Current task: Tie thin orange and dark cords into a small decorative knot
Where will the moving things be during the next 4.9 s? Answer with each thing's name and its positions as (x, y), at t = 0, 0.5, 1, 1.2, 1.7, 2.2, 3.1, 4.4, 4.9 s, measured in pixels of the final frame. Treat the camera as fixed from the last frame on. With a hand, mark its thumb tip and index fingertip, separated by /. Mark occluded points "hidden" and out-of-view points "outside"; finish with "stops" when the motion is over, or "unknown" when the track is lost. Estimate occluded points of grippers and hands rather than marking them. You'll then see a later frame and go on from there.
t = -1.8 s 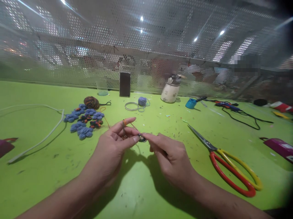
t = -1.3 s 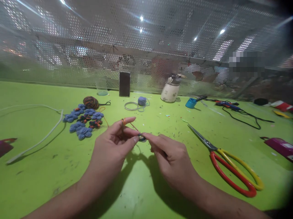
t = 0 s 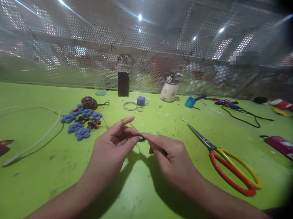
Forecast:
green-handled crochet hook: hidden hidden hidden hidden hidden hidden hidden (145, 141) (151, 154)
left hand: (141, 136)/(134, 119) (141, 135)/(133, 119) (141, 136)/(133, 120) (139, 137)/(133, 120) (133, 140)/(136, 123) (136, 139)/(141, 126) (134, 140)/(139, 123) (140, 137)/(133, 115) (142, 136)/(133, 117)
right hand: (154, 146)/(139, 134) (156, 149)/(139, 134) (155, 150)/(139, 135) (155, 151)/(138, 136) (151, 148)/(136, 136) (146, 144)/(136, 135) (149, 145)/(137, 136) (143, 142)/(138, 134) (143, 140)/(137, 136)

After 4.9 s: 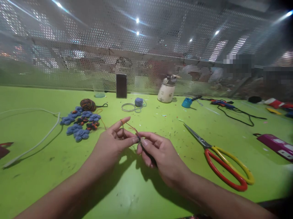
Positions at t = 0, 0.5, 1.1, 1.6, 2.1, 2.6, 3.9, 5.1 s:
small orange and dark yarn knot with strands: (139, 139) (138, 140) (133, 139) (132, 138) (133, 139) (135, 138) (133, 141) (136, 141)
green-handled crochet hook: (147, 153) (144, 142) (142, 138) (154, 145) (155, 145) (151, 141) (150, 145) (149, 147)
right hand: (140, 140)/(134, 136) (143, 143)/(135, 136) (148, 144)/(140, 142) (147, 143)/(144, 152) (145, 143)/(150, 158) (147, 141)/(137, 132) (142, 145)/(137, 133) (140, 145)/(135, 145)

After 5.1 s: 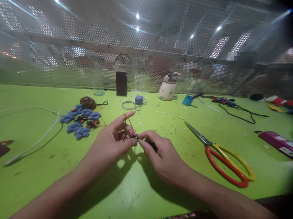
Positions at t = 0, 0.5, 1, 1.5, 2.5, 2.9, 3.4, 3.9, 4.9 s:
small orange and dark yarn knot with strands: (136, 138) (140, 135) (144, 144) (145, 148) (147, 148) (147, 145) (146, 149) (144, 145) (143, 148)
green-handled crochet hook: (150, 144) (152, 145) (152, 166) (153, 171) (161, 173) (155, 168) (157, 174) (154, 168) (152, 172)
left hand: (140, 137)/(134, 111) (141, 133)/(133, 115) (147, 140)/(139, 116) (147, 144)/(141, 116) (147, 145)/(141, 115) (146, 145)/(140, 117) (146, 148)/(142, 121) (144, 143)/(140, 119) (142, 147)/(142, 121)
right hand: (140, 142)/(136, 143) (139, 141)/(144, 156) (144, 132)/(143, 137) (148, 129)/(152, 139) (151, 128)/(154, 139) (153, 129)/(157, 140) (150, 133)/(155, 145) (150, 130)/(151, 140) (150, 131)/(152, 141)

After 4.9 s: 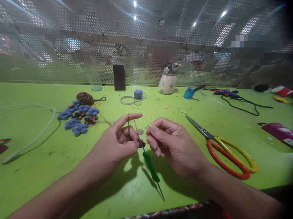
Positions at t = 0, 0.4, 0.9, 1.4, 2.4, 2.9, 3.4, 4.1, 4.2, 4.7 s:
small orange and dark yarn knot with strands: (142, 144) (140, 142) (140, 139) (134, 129) (131, 127) (132, 129) (133, 131) (136, 131) stops
green-handled crochet hook: (151, 167) (150, 167) (147, 160) (141, 137) (151, 137) (151, 138) (152, 134) (148, 134) (147, 133) (143, 134)
left hand: (141, 142)/(140, 116) (141, 140)/(139, 116) (142, 135)/(137, 113) (136, 127)/(127, 105) (133, 126)/(129, 108) (135, 129)/(128, 123) (135, 130)/(127, 115) (137, 130)/(135, 112) stops
right hand: (148, 126)/(151, 136) (149, 123)/(149, 132) (147, 126)/(146, 122) (134, 140)/(139, 153) (143, 137)/(139, 141) (144, 139)/(138, 139) (143, 135)/(141, 140) (140, 134)/(142, 144) (140, 134)/(143, 144) (138, 135)/(142, 144)

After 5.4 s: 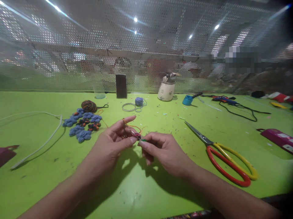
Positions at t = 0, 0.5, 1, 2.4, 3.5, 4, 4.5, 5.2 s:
small orange and dark yarn knot with strands: (138, 137) (140, 139) (142, 140) (142, 143) (142, 143) (143, 143) (140, 141) (140, 141)
green-handled crochet hook: (144, 141) (147, 155) (149, 159) (150, 165) (150, 165) (146, 166) (145, 166) (144, 163)
left hand: (139, 136)/(135, 117) (140, 135)/(136, 119) (141, 139)/(140, 123) (143, 141)/(141, 124) (143, 139)/(141, 124) (142, 140)/(139, 127) (141, 138)/(137, 128) (140, 137)/(138, 127)
right hand: (138, 143)/(144, 152) (142, 140)/(141, 142) (148, 134)/(151, 139) (144, 143)/(147, 147) (144, 136)/(146, 145) (143, 137)/(147, 145) (145, 133)/(146, 145) (146, 141)/(151, 144)

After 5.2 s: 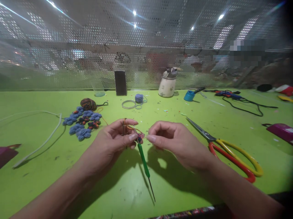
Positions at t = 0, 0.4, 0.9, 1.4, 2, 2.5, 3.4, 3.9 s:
small orange and dark yarn knot with strands: (139, 139) (140, 137) (140, 137) (138, 143) (139, 148) (141, 149) (143, 145) (145, 147)
green-handled crochet hook: (144, 161) (141, 158) (147, 160) (149, 168) (152, 175) (153, 178) (155, 176) (156, 176)
left hand: (139, 134)/(137, 124) (141, 137)/(140, 123) (140, 140)/(140, 127) (139, 145)/(141, 133) (139, 152)/(139, 142) (141, 153)/(138, 144) (146, 146)/(146, 143) (147, 148)/(147, 144)
right hand: (145, 139)/(151, 141) (147, 132)/(153, 136) (150, 128)/(157, 132) (144, 134)/(151, 140) (143, 137)/(157, 144) (144, 137)/(159, 144) (149, 142)/(148, 145) (151, 147)/(152, 151)

